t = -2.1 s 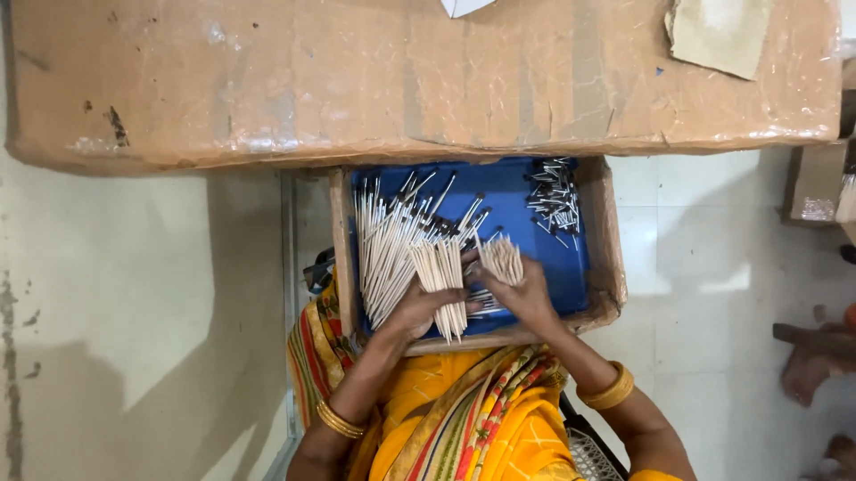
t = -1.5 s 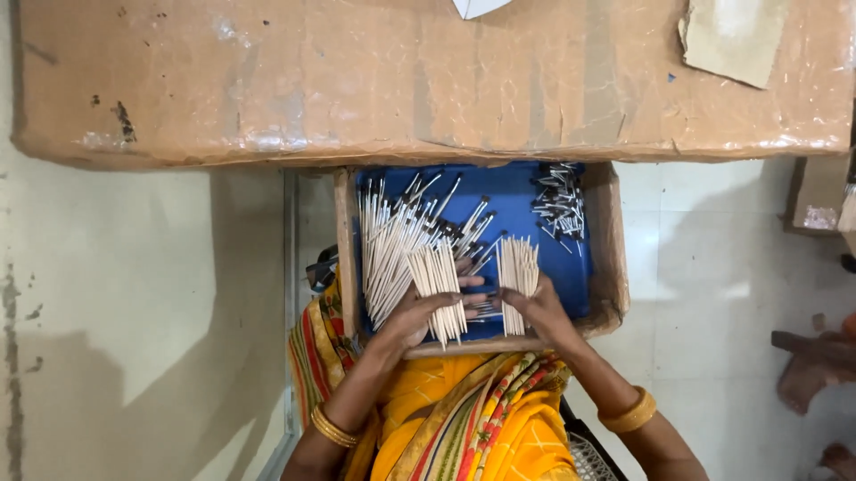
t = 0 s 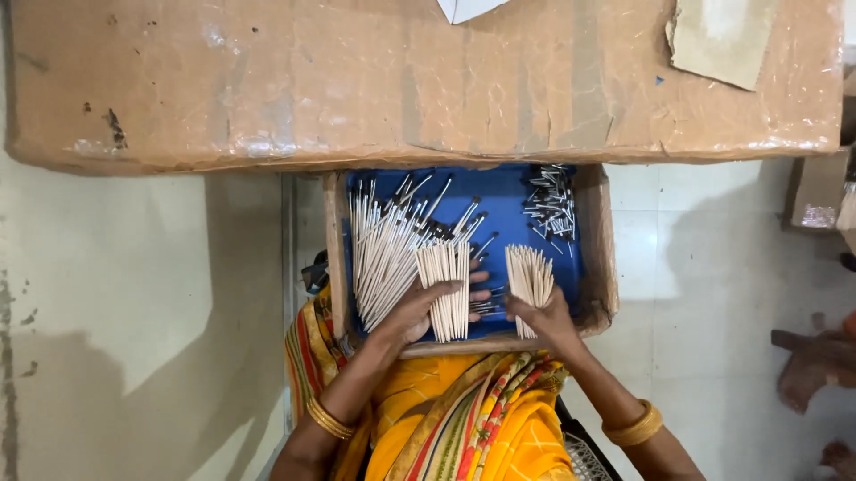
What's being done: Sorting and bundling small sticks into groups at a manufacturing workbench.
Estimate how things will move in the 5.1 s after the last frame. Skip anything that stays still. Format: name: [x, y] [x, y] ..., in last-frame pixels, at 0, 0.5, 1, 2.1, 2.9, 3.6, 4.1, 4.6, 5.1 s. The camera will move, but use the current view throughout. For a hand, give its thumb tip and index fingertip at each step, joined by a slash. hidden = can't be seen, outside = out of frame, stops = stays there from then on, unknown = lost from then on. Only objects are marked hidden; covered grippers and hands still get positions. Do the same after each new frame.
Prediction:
large bundle of wooden sticks: [528, 286] [481, 320] [499, 292] [488, 266] [533, 263] [475, 326] [504, 290] [541, 253] [532, 281]
flat bunch of wooden sticks: [445, 287] [443, 278] [436, 285] [446, 290] [435, 289] [440, 279] [441, 285] [437, 271] [448, 289]
left hand: [458, 284]/[474, 261] [452, 296]/[460, 271] [458, 287]/[468, 255] [462, 298]/[468, 263] [456, 290]/[461, 258] [457, 291]/[478, 259] [462, 293]/[475, 246] [458, 266]/[467, 241] [456, 286]/[473, 265]
right hand: [509, 299]/[508, 290] [485, 317]/[464, 291] [493, 291]/[503, 268] [469, 286]/[471, 272] [511, 274]/[509, 260] [479, 314]/[472, 286] [485, 292]/[489, 275] [516, 265]/[516, 248] [512, 295]/[511, 287]

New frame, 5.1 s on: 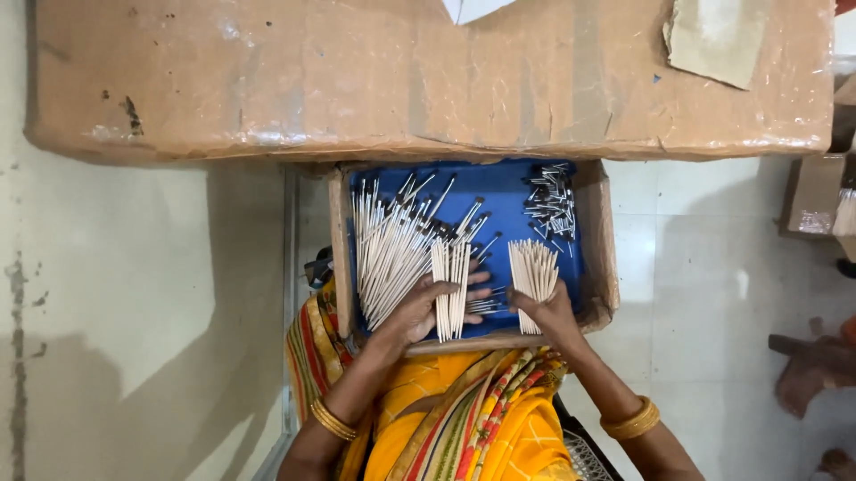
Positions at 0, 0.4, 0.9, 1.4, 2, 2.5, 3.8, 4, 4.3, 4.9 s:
large bundle of wooden sticks: [532, 281] [484, 328] [484, 327] [504, 267] [477, 325] [499, 307] [482, 317] [488, 313] [498, 261] [567, 95]
flat bunch of wooden sticks: [449, 287] [456, 283] [453, 282] [460, 282] [451, 276] [447, 282] [466, 260] [449, 263] hidden hidden
left hand: [458, 284]/[474, 263] [465, 295]/[486, 268] [463, 296]/[481, 263] [471, 291]/[477, 263] [464, 294]/[486, 252] [465, 289]/[483, 251] [458, 297]/[492, 258] [463, 275]/[487, 246] [481, 215]/[519, 203] [617, 154]/[634, 28]
right hand: [513, 294]/[511, 286] [482, 323]/[471, 298] [485, 304]/[474, 295] [482, 277]/[483, 257] [480, 308]/[471, 288] [479, 298]/[484, 276] [480, 296]/[471, 291] [478, 292]/[482, 276] [475, 256]/[497, 222] [528, 111]/[524, 72]

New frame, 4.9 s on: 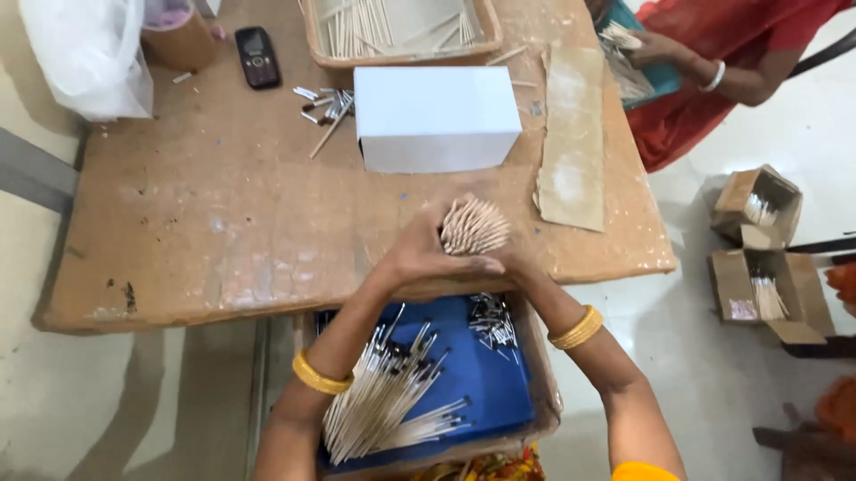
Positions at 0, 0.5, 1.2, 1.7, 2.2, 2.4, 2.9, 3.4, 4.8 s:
large bundle of wooden sticks: [472, 228] [433, 231] [489, 244] [495, 242] [543, 184] [514, 137] [491, 132] [612, 129] [602, 155]
white cardboard box: [436, 116] [436, 116] [438, 134] [463, 166] [414, 71] [399, 73] [417, 83] [429, 93] [408, 152]
left hand: [493, 265]/[483, 192] [448, 217]/[426, 173] [425, 156]/[385, 74] [425, 229]/[400, 135] [347, 145]/[339, 123] [326, 141]/[354, 139] [345, 142]/[375, 137] [360, 141]/[349, 119] [550, 244]/[554, 220]
right hand: [457, 240]/[451, 214] [440, 290]/[451, 221] [461, 226]/[476, 229] [477, 218]/[490, 222] [545, 152]/[561, 155] [507, 103]/[524, 110] [491, 94]/[496, 100] [668, 71]/[670, 95] [593, 114]/[604, 119]

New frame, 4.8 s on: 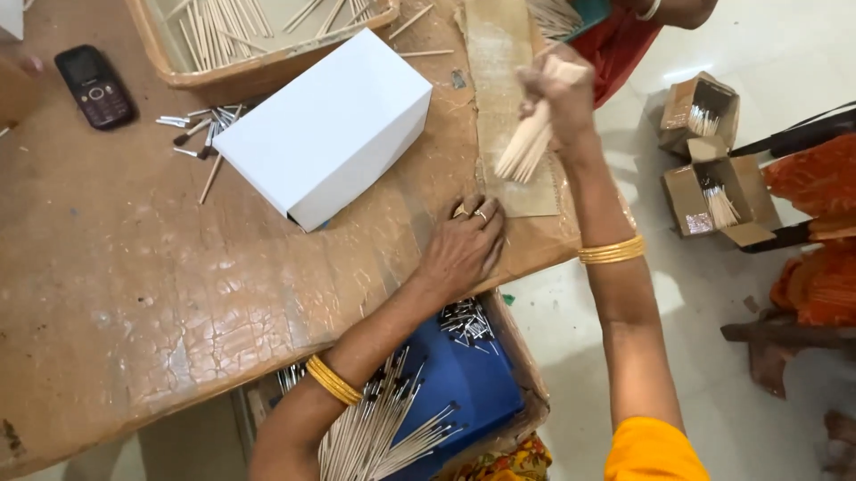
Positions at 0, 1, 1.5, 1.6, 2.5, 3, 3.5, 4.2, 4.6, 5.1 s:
large bundle of wooden sticks: [538, 124] [468, 369] [360, 407] [356, 422] [360, 411] [363, 410] [367, 428] [370, 415] [379, 428] [372, 407]
metal brush tip: hidden hidden hidden hidden [422, 340] [416, 368] hidden hidden hidden hidden
left hand: [500, 240]/[500, 211] [436, 379]/[470, 375] [384, 406]/[387, 395] [378, 413]/[380, 403] [386, 416]/[390, 407] [394, 417]/[389, 405] [392, 437]/[366, 427] [396, 419]/[394, 406] [397, 438]/[384, 416] [392, 420]/[349, 415]
right hand: [517, 76]/[532, 80] [424, 427]/[445, 433] [415, 458]/[386, 468] [417, 384]/[394, 381] [430, 325]/[428, 323] [421, 353]/[422, 352] [446, 303]/[436, 292] [418, 355]/[420, 357] [432, 313]/[426, 301] [442, 291]/[437, 285]

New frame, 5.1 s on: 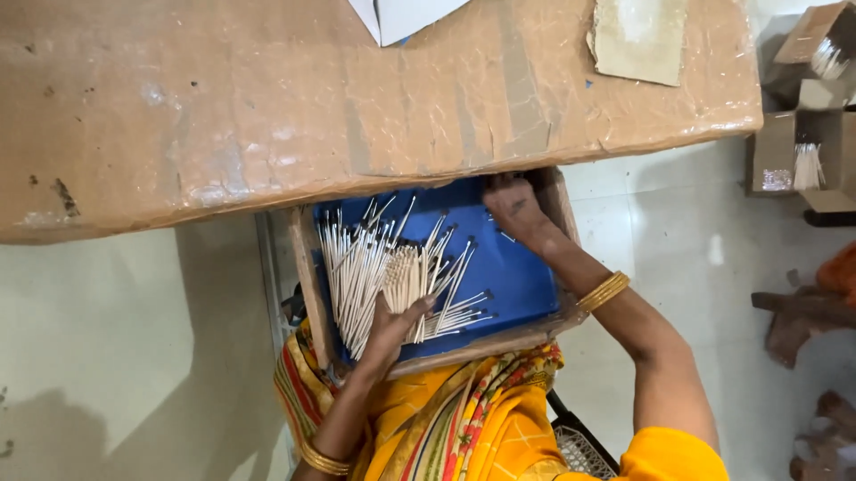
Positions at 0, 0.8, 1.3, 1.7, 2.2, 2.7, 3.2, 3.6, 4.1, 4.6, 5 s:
large bundle of wooden sticks: [407, 287] [412, 281] [406, 294] [397, 289] [440, 314] [390, 294] [402, 290] [440, 318] [386, 306] [407, 290] [441, 314]
metal brush tip: hidden hidden hidden [455, 245] [454, 265] hidden hidden hidden hidden hidden hidden
left hand: [427, 301]/[380, 292] [435, 287]/[438, 286] [423, 314]/[412, 298] [422, 296]/[425, 293] [446, 313]/[433, 290] [416, 308]/[377, 293] [428, 298]/[433, 292] [447, 315]/[435, 295] [406, 320]/[381, 304] [433, 294]/[436, 288] [449, 309]/[435, 287]
right hand: [498, 198]/[495, 190] [482, 230]/[476, 233] [482, 210]/[479, 202] [462, 232]/[461, 232] [460, 248]/[461, 252] [486, 198]/[483, 180] [470, 238]/[469, 239] [463, 254]/[466, 257] [495, 210]/[493, 205] [479, 232]/[471, 235] [466, 247]/[463, 251]

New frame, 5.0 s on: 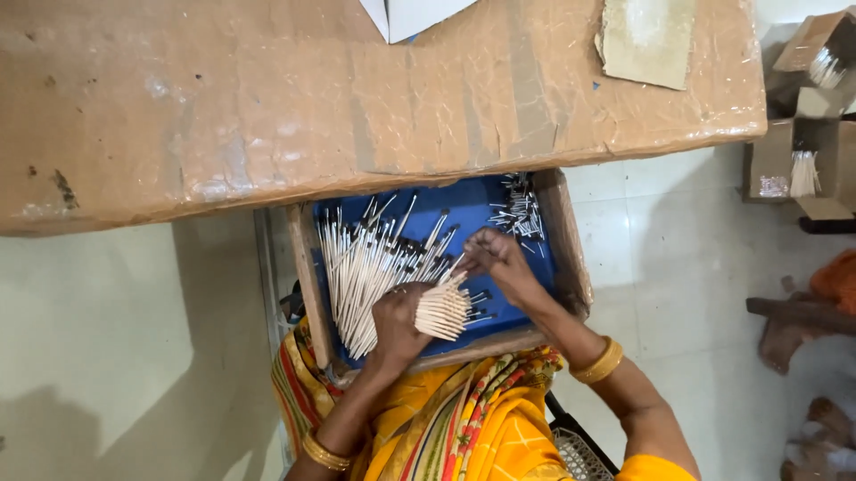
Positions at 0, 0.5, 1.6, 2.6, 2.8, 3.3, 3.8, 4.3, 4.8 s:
large bundle of wooden sticks: [441, 311] [385, 298] [393, 304] [402, 288] [404, 288] [395, 306] [399, 285] [421, 296] [383, 298]
metal brush tip: hidden hidden hidden hidden hidden hidden [462, 250] [457, 269] hidden
left hand: [449, 306]/[436, 285] [405, 317]/[383, 301] [409, 314]/[392, 298] [429, 298]/[429, 289] [433, 298]/[430, 290] [402, 318]/[379, 291] [428, 293]/[430, 286] [436, 304]/[418, 289] [404, 311]/[386, 306]
right hand: [467, 245]/[465, 249] [501, 190]/[490, 172] [491, 206]/[487, 198] [469, 242]/[468, 246] [467, 250]/[466, 254] [508, 184]/[501, 168] [474, 234]/[472, 237] [461, 255]/[463, 260] [480, 215]/[480, 207]

